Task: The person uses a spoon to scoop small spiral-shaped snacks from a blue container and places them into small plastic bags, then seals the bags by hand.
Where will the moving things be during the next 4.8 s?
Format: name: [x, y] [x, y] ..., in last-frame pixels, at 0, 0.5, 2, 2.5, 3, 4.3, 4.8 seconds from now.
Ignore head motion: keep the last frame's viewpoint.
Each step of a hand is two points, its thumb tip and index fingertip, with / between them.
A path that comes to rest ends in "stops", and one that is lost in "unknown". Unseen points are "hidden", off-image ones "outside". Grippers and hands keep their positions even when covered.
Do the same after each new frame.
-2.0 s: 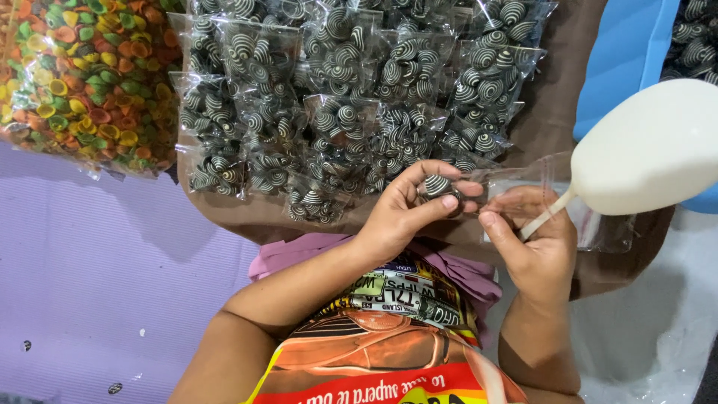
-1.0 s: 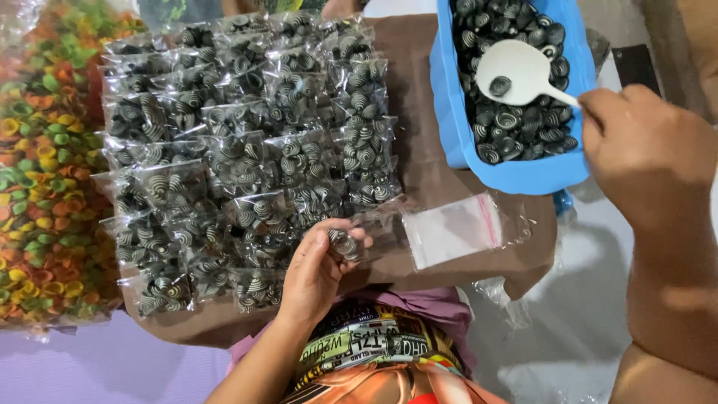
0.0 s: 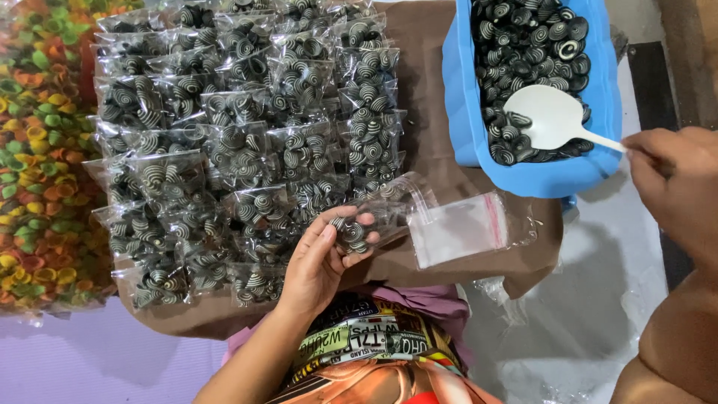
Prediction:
white plastic spoon: [554, 121] [544, 115] [427, 175] [508, 133] [565, 104] hidden hidden
small clear bag of spiral snacks: [374, 221] [372, 222] [371, 212] [349, 223] [356, 210] [351, 205] [347, 202]
left hand: [334, 229]/[354, 213] [336, 230]/[355, 216] [347, 227]/[359, 201] [341, 256]/[334, 213] [331, 226]/[332, 197] [330, 227]/[330, 192] [324, 223]/[326, 189]
right hand: [633, 148]/[625, 140] [624, 138]/[611, 136] [563, 207]/[543, 180] unknown

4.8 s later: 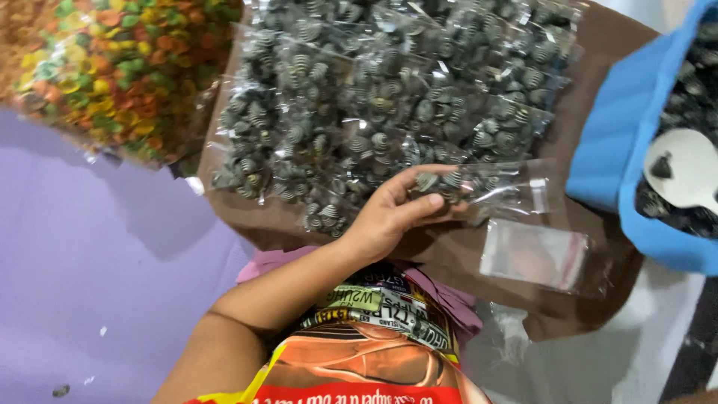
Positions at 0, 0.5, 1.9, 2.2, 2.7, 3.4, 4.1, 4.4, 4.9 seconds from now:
white plastic spoon: hidden [695, 174] outside [701, 84] [655, 153] stops
small clear bag of spiral snacks: [473, 189] [478, 178] [493, 173] [476, 167] [461, 148] [512, 143] [485, 160] [480, 172] [477, 173]
left hand: [443, 198]/[453, 166] [444, 191]/[454, 165] [460, 197]/[466, 156] [443, 190]/[447, 148] [426, 166]/[433, 135] [479, 161]/[492, 118] [459, 177]/[469, 149] [449, 176]/[462, 165] [455, 187]/[462, 169]

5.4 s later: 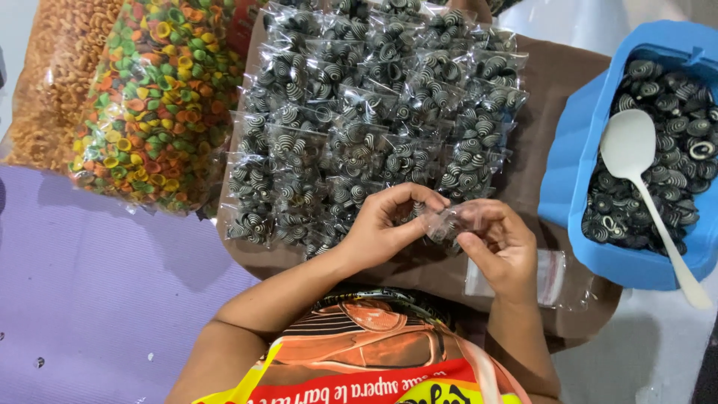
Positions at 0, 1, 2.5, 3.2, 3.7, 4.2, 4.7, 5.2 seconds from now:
white plastic spoon: [632, 162] [632, 162] [689, 144] [653, 147] [638, 151] [636, 153] [632, 189] [648, 180]
small clear bag of spiral snacks: [448, 223] [458, 207] [469, 189] [469, 189] [468, 190] [471, 194] [470, 196] [473, 201]
left hand: [440, 219]/[443, 206] [437, 208]/[439, 204] [451, 214]/[460, 185] [450, 213]/[461, 186] [451, 214]/[461, 187] [450, 216]/[463, 191] stops
right hand: [459, 231]/[465, 222] [482, 226]/[484, 210] outside [696, 213]/[699, 201] [692, 213]/[690, 197] [696, 215]/[691, 200] [703, 246]/[690, 231] [713, 241]/[708, 228]

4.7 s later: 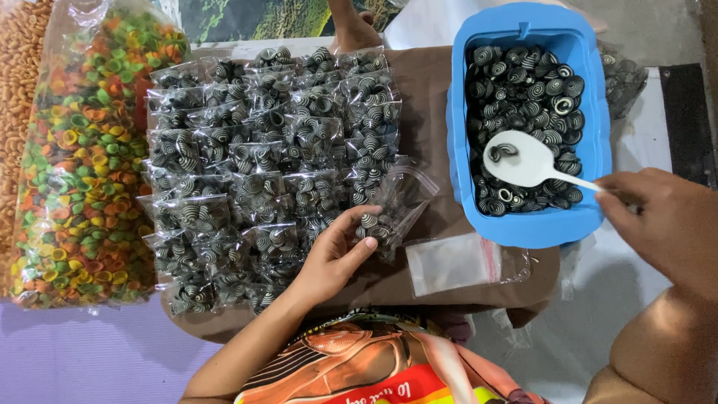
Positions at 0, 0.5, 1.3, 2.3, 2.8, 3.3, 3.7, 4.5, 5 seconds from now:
white plastic spoon: [528, 163] [541, 150] [502, 163] [491, 135] [484, 116] stops
small clear bag of spiral snacks: [388, 213] [390, 217] [402, 220] [308, 206] [372, 218] [383, 225] [384, 225] [383, 226] [387, 235]
left hand: [374, 240]/[381, 212] [374, 241]/[382, 214] [382, 245]/[390, 220] [315, 241]/[306, 206] [361, 249]/[351, 205] [362, 225]/[363, 217] [365, 227]/[367, 214] stops
right hand: [605, 193]/[593, 183] [615, 186]/[608, 175] [596, 195]/[591, 178] unknown

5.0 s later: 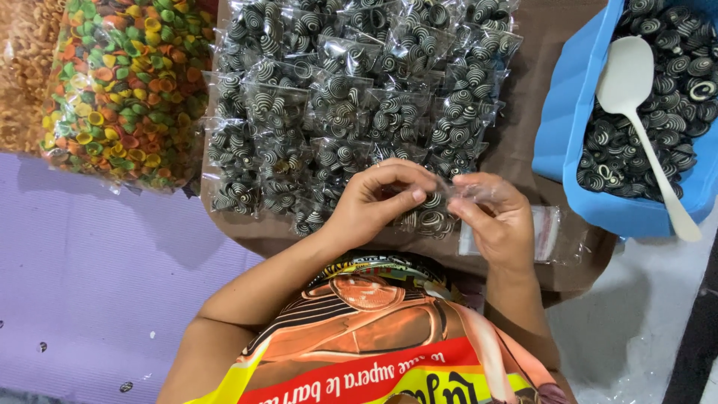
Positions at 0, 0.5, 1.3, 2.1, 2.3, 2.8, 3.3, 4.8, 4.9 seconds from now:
small clear bag of spiral snacks: [441, 206] [440, 212] [446, 212] [442, 186] [441, 185] [440, 188] [443, 186] [461, 197] [470, 200]
left hand: [426, 195]/[432, 183] [422, 203]/[434, 194] [429, 186]/[447, 164] [437, 196]/[443, 161] [432, 196]/[433, 157] [414, 174]/[419, 171] [440, 204]/[434, 144] [437, 192]/[444, 168] [442, 195]/[450, 178]
right hand: [450, 205]/[459, 188] [456, 210]/[463, 183] [467, 202]/[451, 210] [450, 205]/[462, 154] [453, 199]/[462, 167] [456, 197]/[467, 173] [455, 194]/[468, 167] [483, 237]/[492, 189] [545, 228]/[499, 179]

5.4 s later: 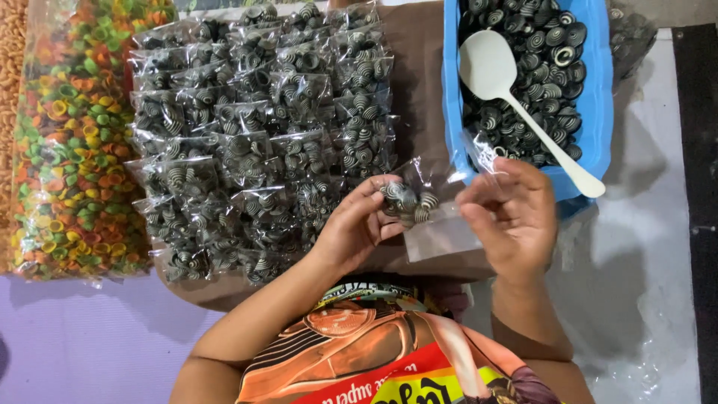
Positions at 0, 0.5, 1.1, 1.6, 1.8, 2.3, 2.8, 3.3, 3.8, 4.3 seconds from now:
white plastic spoon: [498, 81] [500, 80] [540, 54] [507, 74] [510, 90] [522, 82] [537, 98] [547, 126] [535, 117] [526, 115]
small clear bag of spiral snacks: [431, 189] [391, 185] [387, 183] stops
left hand: [379, 195]/[394, 179] [371, 189]/[372, 172] [368, 199]/[366, 168] [364, 200]/[364, 174] stops
right hand: [471, 199]/[509, 158] [562, 143]/[561, 132] [633, 97]/[622, 122] [589, 109]/[582, 107] [596, 115]/[586, 113] [606, 104]/[606, 113] [644, 129]/[632, 131] [643, 157]/[640, 154] [631, 134]/[628, 128] [623, 132]/[614, 125]

